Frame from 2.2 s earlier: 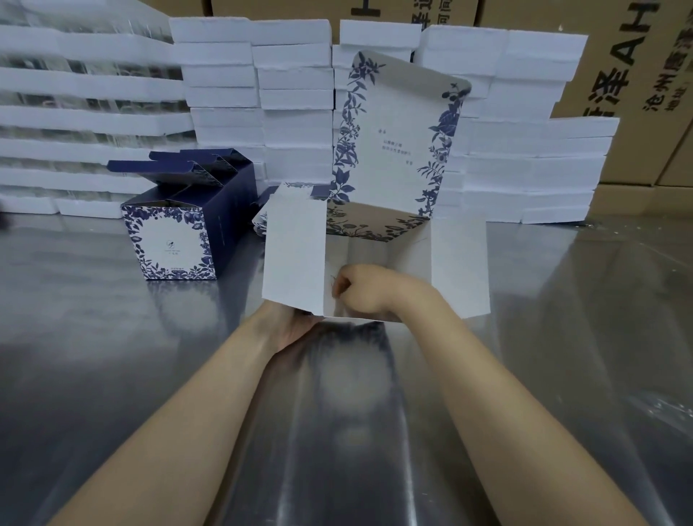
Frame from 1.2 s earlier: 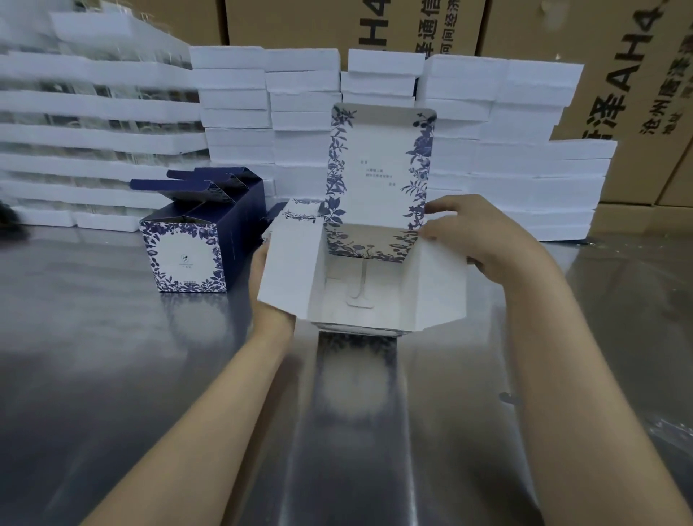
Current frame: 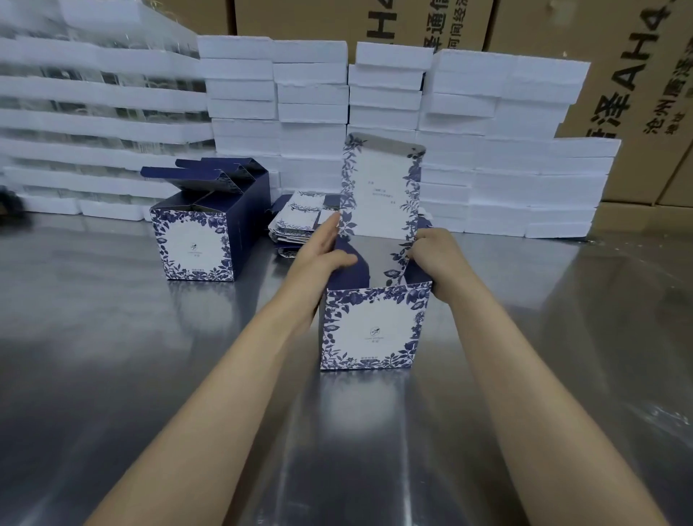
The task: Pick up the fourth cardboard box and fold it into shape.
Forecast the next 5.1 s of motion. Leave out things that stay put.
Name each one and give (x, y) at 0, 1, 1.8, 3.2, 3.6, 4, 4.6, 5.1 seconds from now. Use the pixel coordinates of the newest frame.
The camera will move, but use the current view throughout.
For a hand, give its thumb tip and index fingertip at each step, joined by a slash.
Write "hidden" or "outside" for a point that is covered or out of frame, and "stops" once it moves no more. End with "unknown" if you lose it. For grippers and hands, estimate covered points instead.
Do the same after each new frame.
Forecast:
navy and white floral cardboard box: (372, 304) (370, 296) (364, 299) (374, 292) (356, 285) (367, 295) (376, 294) (380, 298)
left hand: (353, 260)/(338, 216) (312, 246)/(341, 241) (331, 225)/(339, 228) (338, 257)/(350, 250) (307, 242)/(316, 231) (355, 249)/(301, 225) (351, 251)/(309, 222) (343, 259)/(330, 223)
right hand: (421, 259)/(426, 243) (405, 236)/(383, 237) (365, 229)/(357, 233) (389, 238)/(383, 228) (389, 242)/(380, 252) (352, 249)/(346, 231) (398, 245)/(396, 235) (407, 248)/(399, 246)

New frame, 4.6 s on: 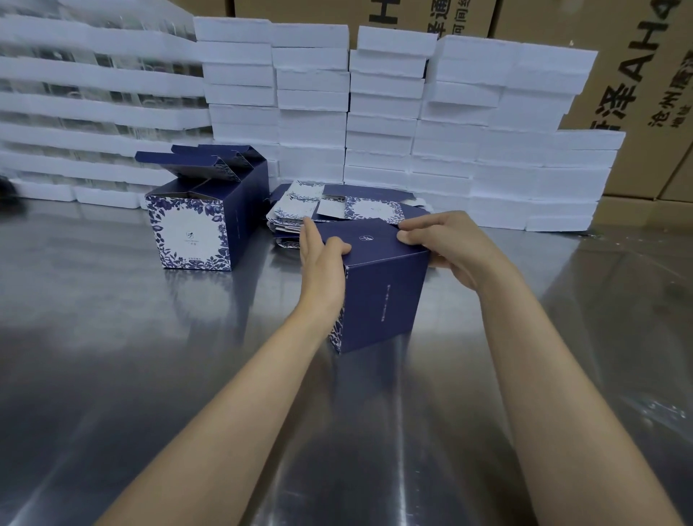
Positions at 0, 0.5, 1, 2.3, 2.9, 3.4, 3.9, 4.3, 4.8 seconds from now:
navy and white floral cardboard box: (375, 284) (379, 289) (379, 289) (397, 299) (401, 299) (405, 291) (403, 287) (403, 285) (393, 283)
left hand: (350, 240)/(308, 210) (342, 249)/(330, 212) (342, 246)/(332, 212) (367, 252)/(333, 218) (385, 255)/(325, 225) (392, 254)/(331, 226) (396, 252)/(327, 227) (398, 251)/(335, 229) (399, 251)/(333, 230)
right hand: (398, 235)/(396, 225) (407, 238)/(399, 237) (404, 234)/(402, 240) (379, 229)/(393, 224) (368, 230)/(378, 233) (405, 225)/(418, 228) (413, 228)/(433, 232) (405, 243)/(422, 243) (432, 236)/(448, 234)

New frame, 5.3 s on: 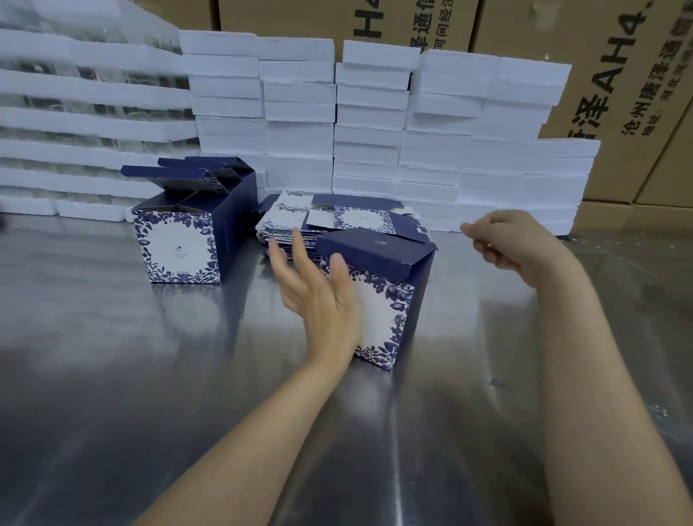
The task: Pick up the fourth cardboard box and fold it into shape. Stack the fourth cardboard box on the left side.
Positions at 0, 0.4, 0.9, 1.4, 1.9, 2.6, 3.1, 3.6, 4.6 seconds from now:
navy and white floral cardboard box: (376, 298) (375, 286) (442, 290) (384, 239) (262, 132) (227, 123) (225, 124) (204, 112) (207, 137)
left hand: (332, 255)/(294, 231) (350, 267)/(331, 237) (413, 302)/(398, 251) (421, 282)/(331, 230) (326, 171)/(210, 97) (251, 135)/(194, 92) (249, 137)/(180, 112) (237, 122)/(159, 99) (293, 152)/(273, 119)
right hand: (460, 228)/(470, 237) (424, 229)/(408, 231) (464, 277)/(450, 254) (409, 230)/(394, 214) (337, 285)/(318, 272) (303, 295)/(295, 298) (300, 295)/(294, 294) (300, 296)/(295, 296) (306, 297)/(301, 301)

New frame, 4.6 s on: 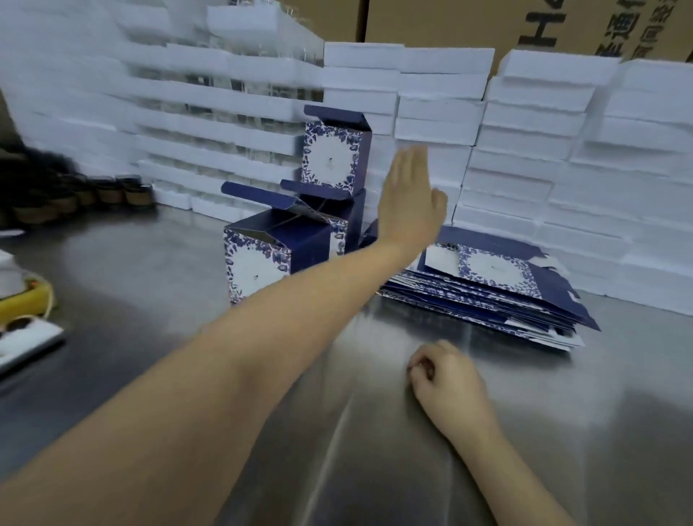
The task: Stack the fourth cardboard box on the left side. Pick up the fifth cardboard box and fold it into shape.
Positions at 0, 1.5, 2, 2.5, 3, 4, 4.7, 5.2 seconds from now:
navy and white floral cardboard box: (476, 266) (521, 258) (538, 357) (442, 394) (443, 390) (486, 378) (526, 356) (474, 296)
left hand: (432, 187)/(415, 145) (381, 337)/(387, 325) (428, 333)/(469, 344) (332, 300)/(354, 299) (400, 370)/(365, 328) (409, 351)/(425, 337) (576, 463)/(573, 426) (397, 323)/(408, 341)
right hand: (417, 365)/(409, 368) (525, 297)/(525, 267) (678, 284)/(650, 248) (429, 384)/(442, 354) (485, 387)/(523, 369) (599, 368)/(508, 345) (595, 363)/(548, 332) (676, 402)/(576, 320)

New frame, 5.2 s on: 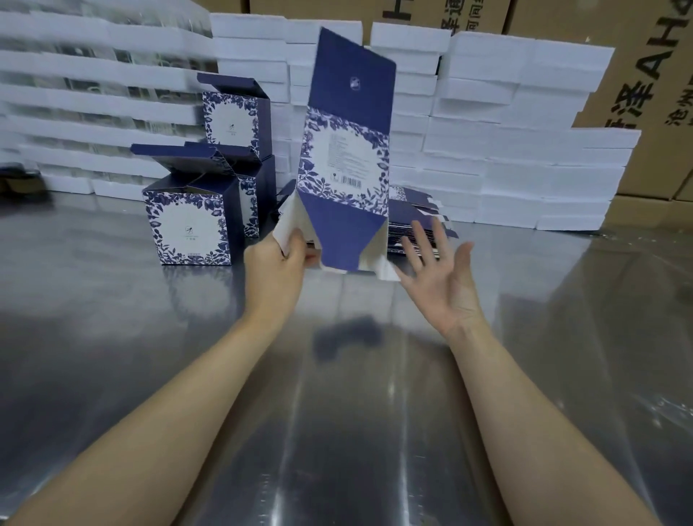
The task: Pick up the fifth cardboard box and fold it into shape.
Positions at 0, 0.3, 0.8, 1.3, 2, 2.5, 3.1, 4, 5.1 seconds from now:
navy and white floral cardboard box: (342, 201) (353, 233) (346, 245) (318, 228) (340, 235) (340, 244) (362, 246) (364, 247) (369, 246)
left hand: (294, 233)/(307, 249) (302, 237)/(300, 267) (280, 237)/(278, 265) (255, 233)/(257, 258) (306, 238)/(300, 242) (303, 255)/(292, 274) (334, 286)/(349, 226) (326, 287)/(352, 244) (329, 281)/(339, 233)
right hand: (453, 235)/(420, 216) (386, 260)/(385, 247) (409, 246)/(418, 244) (367, 285)/(377, 228) (382, 255)/(403, 235) (384, 264)/(385, 226) (396, 262)/(382, 212) (427, 261)/(401, 223) (397, 246)/(379, 240)

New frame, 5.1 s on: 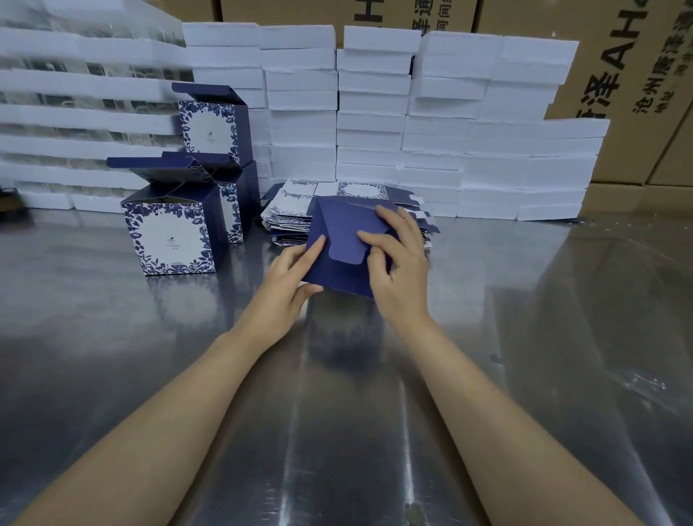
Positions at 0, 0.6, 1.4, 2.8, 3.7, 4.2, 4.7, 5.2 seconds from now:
navy and white floral cardboard box: (349, 245) (357, 249) (356, 253) (335, 234) (352, 272) (346, 285) (344, 288) (343, 293)
left hand: (312, 282)/(318, 234) (329, 286)/(327, 238) (331, 289)/(328, 235) (269, 241)/(295, 272) (298, 248)/(282, 242) (318, 258)/(295, 225) (297, 241)/(312, 256) (302, 246)/(311, 219)
right hand: (374, 244)/(358, 238) (366, 252)/(377, 213) (375, 254)/(386, 213) (379, 281)/(365, 271) (419, 251)/(402, 241) (424, 248)/(427, 226) (389, 239)/(373, 247) (375, 242)/(371, 218)

